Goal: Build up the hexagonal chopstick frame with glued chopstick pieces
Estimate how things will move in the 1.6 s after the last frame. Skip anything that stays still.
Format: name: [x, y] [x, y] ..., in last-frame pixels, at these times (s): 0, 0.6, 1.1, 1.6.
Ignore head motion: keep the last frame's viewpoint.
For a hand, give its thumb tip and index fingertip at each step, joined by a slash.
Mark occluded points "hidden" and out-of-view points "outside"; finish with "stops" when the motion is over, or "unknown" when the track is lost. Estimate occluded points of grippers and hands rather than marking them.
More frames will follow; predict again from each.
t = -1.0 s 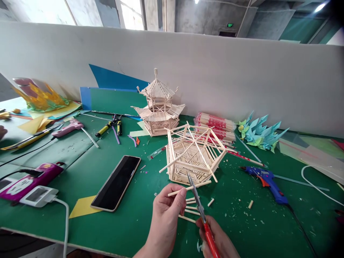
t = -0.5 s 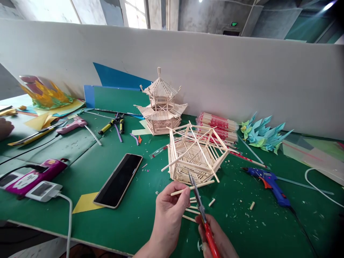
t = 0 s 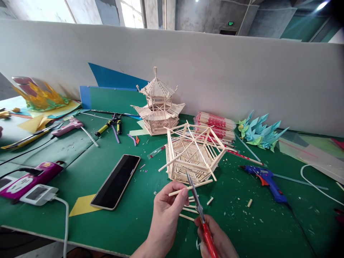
scissors with red and yellow handles: [202, 214] [197, 224] [196, 221] [197, 221]
wooden chopstick piece: [190, 188] [184, 195] stops
left hand: [185, 187]/[187, 192] [160, 176]/[195, 170] [163, 178]/[197, 172] [175, 187]/[200, 171]
right hand: [197, 222]/[196, 224] [191, 221]/[191, 235] [189, 221]/[191, 235] [190, 228]/[188, 234]

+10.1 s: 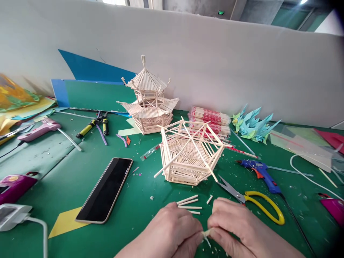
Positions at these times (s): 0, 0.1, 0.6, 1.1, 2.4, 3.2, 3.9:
wooden chopstick piece: [204, 234] [206, 217] [192, 194] [193, 193] [201, 208] [202, 198] [201, 205]
wooden chopstick piece: hidden hidden [220, 192] [207, 199] [203, 195] [204, 194] [202, 201]
right hand: [208, 231]/[217, 250] [213, 218]/[217, 232] [224, 197]/[216, 195] [208, 196]/[202, 198] [204, 195]/[203, 197] [205, 195]/[202, 200] [202, 202]/[201, 209]

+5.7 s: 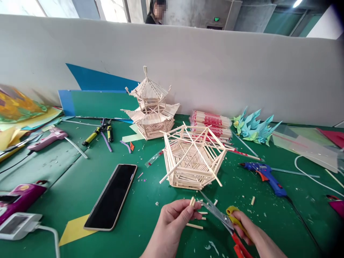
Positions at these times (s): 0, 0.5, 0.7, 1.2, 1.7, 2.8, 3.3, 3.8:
scissors with red and yellow handles: hidden [225, 226] [225, 227] [225, 228] [226, 231] [223, 237] [223, 235] [223, 238]
wooden chopstick piece: [191, 204] [192, 207] [195, 209] [200, 213] [201, 216] [199, 214] [202, 215] [203, 216]
wooden chopstick piece: [193, 204] [194, 207] [197, 210] [202, 214] [203, 217] hidden hidden hidden
left hand: [196, 204]/[202, 208] [197, 209]/[204, 209] [199, 213]/[206, 212] [202, 218]/[212, 228] [205, 220]/[207, 237] [207, 212]/[211, 227] [205, 218]/[215, 227] [205, 220]/[212, 234]

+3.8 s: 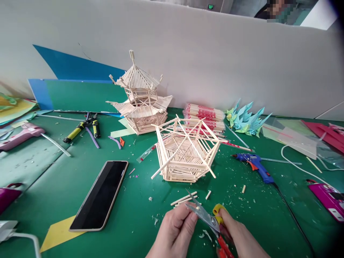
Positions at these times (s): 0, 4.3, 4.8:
wooden chopstick piece: [196, 209] [202, 228] [201, 234]
left hand: [199, 213]/[206, 226] [205, 220]/[206, 237] [207, 224]/[208, 248]

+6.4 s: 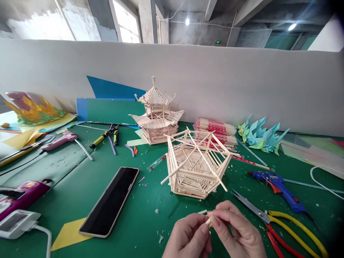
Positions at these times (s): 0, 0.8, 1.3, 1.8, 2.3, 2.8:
wooden chopstick piece: [208, 222] [189, 203] [196, 209] [195, 206] [194, 204] [186, 184]
wooden chopstick piece: [211, 224] [218, 218] [217, 218] [198, 221] [192, 219] [186, 194]
left hand: [212, 224]/[214, 233] [190, 208]/[190, 222] [197, 212]/[194, 230] [194, 206]/[193, 223] [198, 204]/[192, 219] [189, 181]/[184, 192]
right hand: [213, 220]/[208, 222] [216, 204]/[218, 215] [214, 204]/[211, 205] [205, 204]/[202, 214] [201, 203]/[195, 204] [190, 188]/[187, 203]

